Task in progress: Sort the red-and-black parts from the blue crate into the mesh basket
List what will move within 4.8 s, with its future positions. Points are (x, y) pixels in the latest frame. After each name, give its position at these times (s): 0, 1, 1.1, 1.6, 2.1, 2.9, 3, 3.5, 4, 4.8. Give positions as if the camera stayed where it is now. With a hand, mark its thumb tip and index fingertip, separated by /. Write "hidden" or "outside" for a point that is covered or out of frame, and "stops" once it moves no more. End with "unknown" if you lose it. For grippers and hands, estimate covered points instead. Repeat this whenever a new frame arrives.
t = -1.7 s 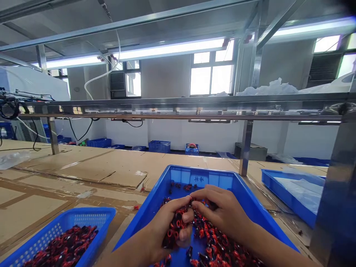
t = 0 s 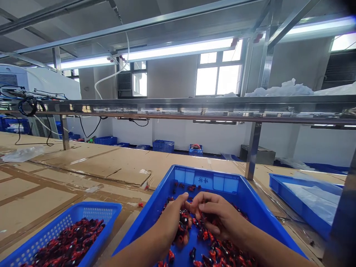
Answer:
handful of red-and-black parts: (182, 224) (185, 227) (186, 226) (186, 226) (187, 227) (187, 227) (187, 230) (189, 237) (184, 226) (183, 225)
left hand: (186, 189)/(195, 211) (199, 200)/(201, 214) (200, 200)/(201, 212) (200, 198)/(199, 201) (196, 203)/(199, 199) (189, 191)/(198, 202) (187, 190)/(198, 204) (187, 194)/(203, 224) (195, 194)/(193, 213) (189, 194)/(194, 212)
right hand: (199, 204)/(195, 208) (200, 193)/(195, 196) (201, 192)/(195, 194) (201, 197)/(192, 190) (202, 208)/(192, 196) (196, 201)/(201, 212) (192, 214)/(194, 216) (197, 229)/(187, 227) (201, 200)/(194, 199) (199, 208)/(193, 199)

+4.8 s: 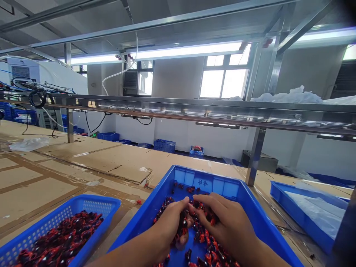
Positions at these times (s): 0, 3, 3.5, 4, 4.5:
handful of red-and-black parts: (181, 225) (163, 219) (176, 209) (176, 198) (176, 189)
left hand: (189, 195)/(193, 213) (167, 185)/(169, 208) (177, 184)/(176, 199) unknown

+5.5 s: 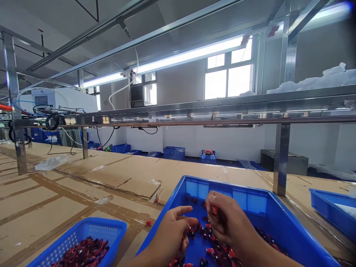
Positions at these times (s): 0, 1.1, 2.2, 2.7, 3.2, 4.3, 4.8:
handful of red-and-black parts: (216, 215) (190, 222) (189, 227) (181, 250) (189, 240) (196, 220) (192, 222)
left hand: (190, 223)/(191, 208) (194, 204)/(194, 227) (183, 196)/(189, 213) (178, 196)/(191, 224) unknown
right hand: (206, 199)/(208, 213) (201, 222)/(197, 218) (202, 222)/(201, 218) outside/(182, 246) (190, 252)/(194, 238) (200, 218)/(191, 212) (200, 208)/(201, 210)

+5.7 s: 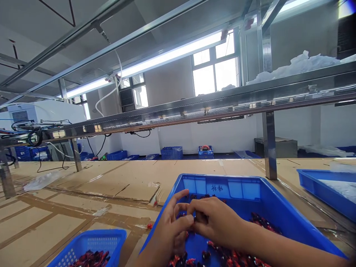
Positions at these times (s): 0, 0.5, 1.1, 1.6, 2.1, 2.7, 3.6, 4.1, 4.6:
handful of red-and-black parts: (190, 218) (197, 213) (199, 219) (185, 231) (173, 242) (203, 225) (196, 233) (196, 231) (214, 220)
left hand: (192, 214)/(186, 193) (177, 195)/(186, 206) (173, 195)/(188, 213) (170, 198)/(188, 210) (169, 201)/(186, 210) (180, 198)/(189, 217) (168, 197)/(190, 214) (191, 224)/(191, 219) (194, 217)/(184, 202)
right hand: (193, 224)/(189, 223) (186, 219)/(190, 217) (182, 227)/(190, 226) (179, 260)/(179, 249) (180, 261)/(180, 252) (190, 207)/(201, 232) (180, 246)/(179, 239) (185, 239)/(178, 228) (197, 199)/(199, 206)

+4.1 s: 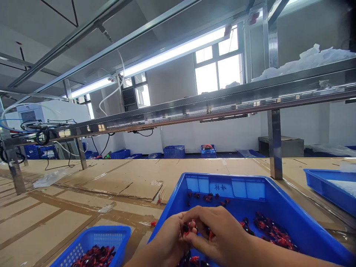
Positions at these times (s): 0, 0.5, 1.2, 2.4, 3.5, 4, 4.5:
handful of red-and-black parts: (200, 230) (219, 219) (216, 222) (225, 218) hidden hidden hidden
left hand: (195, 223)/(195, 218) (198, 215)/(188, 201) (194, 207)/(188, 186) unknown
right hand: (189, 237)/(182, 226) (201, 197)/(203, 205) (194, 199)/(197, 212) (212, 206)/(217, 220) (101, 262)/(122, 266) outside (194, 209)/(205, 222)

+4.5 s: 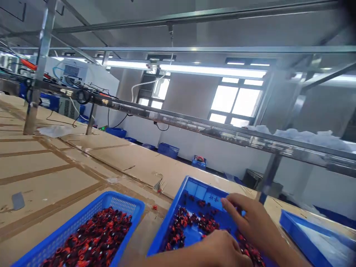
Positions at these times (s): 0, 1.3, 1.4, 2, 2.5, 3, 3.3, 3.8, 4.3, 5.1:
handful of red-and-black parts: hidden hidden hidden (220, 225) (217, 222) (218, 229) (219, 231) (214, 222) (215, 222) (213, 220)
right hand: (222, 203)/(227, 213) (234, 219)/(227, 211) (235, 217)/(229, 212) (227, 216)/(227, 215) (230, 220)/(227, 215) (233, 208)/(230, 213) (228, 222)/(226, 218) (231, 217)/(232, 216) (228, 222)/(229, 222) (247, 203)/(241, 209)

